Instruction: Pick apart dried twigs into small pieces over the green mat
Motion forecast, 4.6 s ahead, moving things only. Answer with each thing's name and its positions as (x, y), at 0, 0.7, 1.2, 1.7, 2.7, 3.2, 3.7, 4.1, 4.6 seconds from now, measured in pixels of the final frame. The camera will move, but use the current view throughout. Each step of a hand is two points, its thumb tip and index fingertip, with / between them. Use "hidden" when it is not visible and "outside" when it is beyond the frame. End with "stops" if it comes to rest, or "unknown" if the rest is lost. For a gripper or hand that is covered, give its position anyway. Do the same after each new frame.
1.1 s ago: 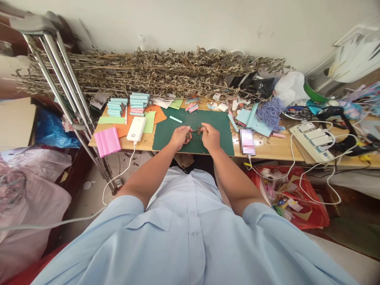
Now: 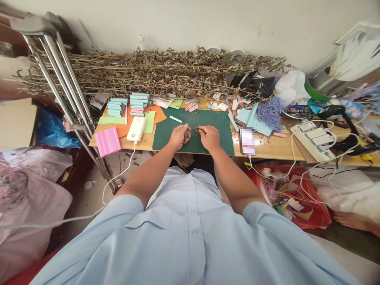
left hand: (189, 123)/(189, 130) (189, 119)/(194, 129) (195, 123)/(199, 132) (194, 123)/(197, 131) (191, 124)/(190, 132) (196, 129)/(194, 134) (196, 131)/(193, 134) stops
right hand: (200, 130)/(197, 128) (190, 135)/(188, 130) (192, 137)/(190, 139) (193, 131)/(193, 133) (196, 129)/(197, 131) stops

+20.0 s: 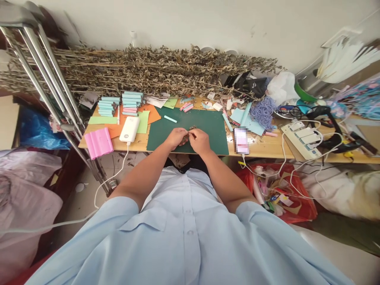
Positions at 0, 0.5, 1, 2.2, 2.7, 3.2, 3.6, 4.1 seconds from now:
left hand: (190, 132)/(188, 136) (189, 133)/(188, 136) (189, 131)/(189, 135) (182, 125)/(183, 130) (183, 124)/(183, 131) (181, 121)/(187, 127) (184, 123)/(190, 129) (187, 126)/(188, 135)
right hand: (191, 134)/(187, 135) (193, 129)/(191, 129) (193, 131)/(191, 131) (189, 137)/(185, 135) (193, 133)/(188, 130) (181, 138)/(179, 131) (182, 139)/(181, 138) (188, 131)/(187, 131)

